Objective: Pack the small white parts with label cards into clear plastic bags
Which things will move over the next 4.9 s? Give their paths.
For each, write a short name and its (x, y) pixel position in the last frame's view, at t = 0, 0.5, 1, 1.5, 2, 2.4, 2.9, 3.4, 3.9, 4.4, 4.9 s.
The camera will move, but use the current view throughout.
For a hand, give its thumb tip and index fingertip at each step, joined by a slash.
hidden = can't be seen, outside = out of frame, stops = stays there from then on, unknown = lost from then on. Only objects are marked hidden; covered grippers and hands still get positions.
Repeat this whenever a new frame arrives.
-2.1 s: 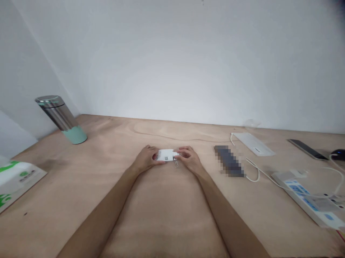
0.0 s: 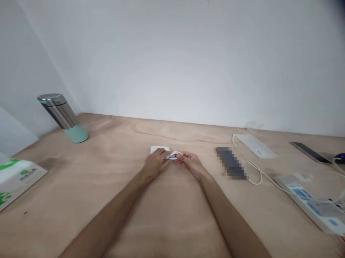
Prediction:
left hand: (170, 159)/(172, 154) (170, 159)/(173, 154) (170, 158)/(173, 154) (168, 157)/(172, 151) (165, 157)/(169, 153) (167, 158)/(172, 155) (168, 158)/(171, 154) (168, 157)/(171, 150) (171, 159)/(171, 154) (170, 153)/(169, 157) (169, 149)/(167, 156)
right hand: (177, 155)/(174, 154) (175, 159)/(176, 147) (175, 155)/(177, 155) (174, 157)/(175, 156) (177, 159)/(172, 158) (174, 160)/(172, 154) (174, 159)/(170, 155) (176, 155)/(171, 151) (176, 155)/(173, 150) (174, 154)/(177, 157) (177, 155)/(177, 157)

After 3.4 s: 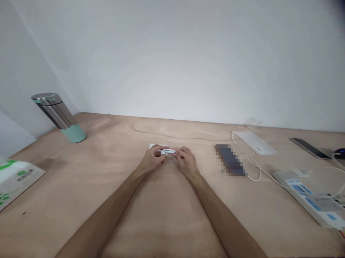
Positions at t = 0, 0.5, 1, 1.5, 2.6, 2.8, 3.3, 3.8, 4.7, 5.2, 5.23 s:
clear plastic bag with white label card: (156, 146) (156, 146) (156, 146) (156, 146) (156, 146) (156, 146) (156, 146) (156, 146) (162, 151) stops
coiled white cable: (168, 152) (169, 153) (170, 154) (169, 155) (169, 157) (168, 158) (167, 158) (166, 154) (177, 152) stops
left hand: (167, 155)/(170, 148) (170, 157)/(170, 152) (169, 151)/(167, 155) (168, 148)/(166, 154) (170, 149)/(163, 151) (169, 150)/(162, 152) (167, 148)/(160, 151) (161, 146)/(163, 154) (166, 158)/(165, 143) stops
right hand: (174, 153)/(170, 149) (175, 153)/(172, 148) (173, 152)/(176, 155) (175, 153)/(176, 155) (173, 156)/(173, 153) (172, 157)/(173, 156) (172, 163)/(167, 156) (169, 156)/(169, 154) (180, 150)/(181, 148) stops

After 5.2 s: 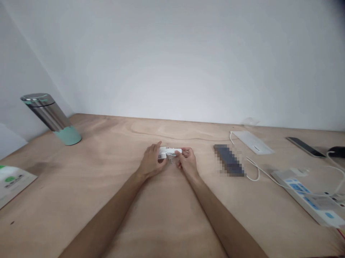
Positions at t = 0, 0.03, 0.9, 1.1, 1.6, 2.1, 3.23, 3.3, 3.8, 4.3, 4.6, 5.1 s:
clear plastic bag with white label card: (161, 153) (161, 153) (162, 155) (165, 157) (164, 156) (164, 155) (167, 158) stops
left hand: (166, 158)/(163, 142) (166, 158)/(163, 142) (168, 161)/(163, 147) (168, 163)/(168, 149) (167, 159)/(166, 151) (163, 156)/(161, 150) (167, 158)/(169, 157) (167, 159)/(170, 157) (163, 165)/(171, 157) (159, 164)/(170, 158) (160, 164)/(170, 157) (161, 163)/(172, 154)
right hand: (176, 150)/(182, 150) (176, 150)/(182, 150) (179, 151)/(182, 152) (176, 153)/(179, 151) (175, 152)/(175, 157) (171, 153)/(170, 159) (173, 155)/(171, 160) (173, 155)/(171, 158) (182, 153)/(181, 148) (183, 153)/(181, 148) (179, 153)/(177, 150) (175, 156)/(175, 147)

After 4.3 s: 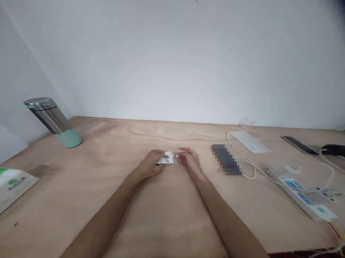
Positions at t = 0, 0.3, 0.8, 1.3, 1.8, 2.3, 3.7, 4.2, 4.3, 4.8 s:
clear plastic bag with white label card: (167, 158) (167, 158) (166, 158) (166, 158) (166, 150) (169, 152) (168, 153) (168, 150) (168, 150) (170, 153)
left hand: (159, 164)/(169, 158) (160, 164)/(169, 158) (161, 163)/(172, 154) (166, 160)/(171, 154) (162, 154)/(159, 147) (163, 155)/(162, 146) (157, 156)/(162, 150) (158, 154)/(161, 148) (159, 154)/(160, 146) (163, 156)/(164, 151)
right hand: (182, 153)/(180, 149) (178, 154)/(176, 150) (174, 156)/(174, 148) (176, 159)/(170, 153) (174, 154)/(172, 151) (176, 152)/(176, 147) (179, 154)/(175, 149) (178, 150)/(178, 152) stops

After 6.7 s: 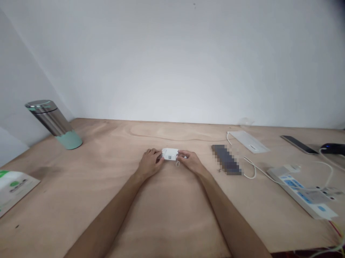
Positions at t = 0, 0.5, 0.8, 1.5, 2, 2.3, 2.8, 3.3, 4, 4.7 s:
clear plastic bag with white label card: (170, 154) (170, 154) (169, 155) (169, 153) (166, 157) (163, 157) (163, 157) (158, 154) (152, 151) (152, 151)
left hand: (163, 158)/(165, 154) (163, 157)/(164, 152) (163, 158)/(164, 151) (166, 161)/(167, 146) (167, 164)/(165, 151) (165, 164)/(162, 152) (165, 163)/(161, 152) (160, 160)/(156, 150) (169, 161)/(169, 149) (168, 159)/(171, 152)

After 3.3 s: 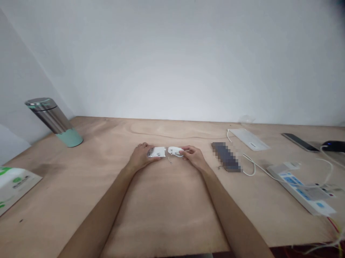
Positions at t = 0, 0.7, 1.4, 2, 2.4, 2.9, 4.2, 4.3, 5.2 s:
left hand: (160, 157)/(155, 148) (168, 158)/(168, 147) (168, 157)/(171, 150) (167, 156)/(171, 149) (167, 155)/(169, 150) (167, 155)/(166, 154) (166, 154)/(168, 158) (166, 155)/(169, 157) (165, 157)/(169, 149)
right hand: (180, 151)/(180, 149) (175, 151)/(173, 150) (172, 154)/(170, 152) (173, 152)/(173, 145) (174, 152)/(172, 146) (173, 153)/(172, 146) (173, 154)/(175, 153) (173, 154)/(176, 154) (171, 154)/(170, 152)

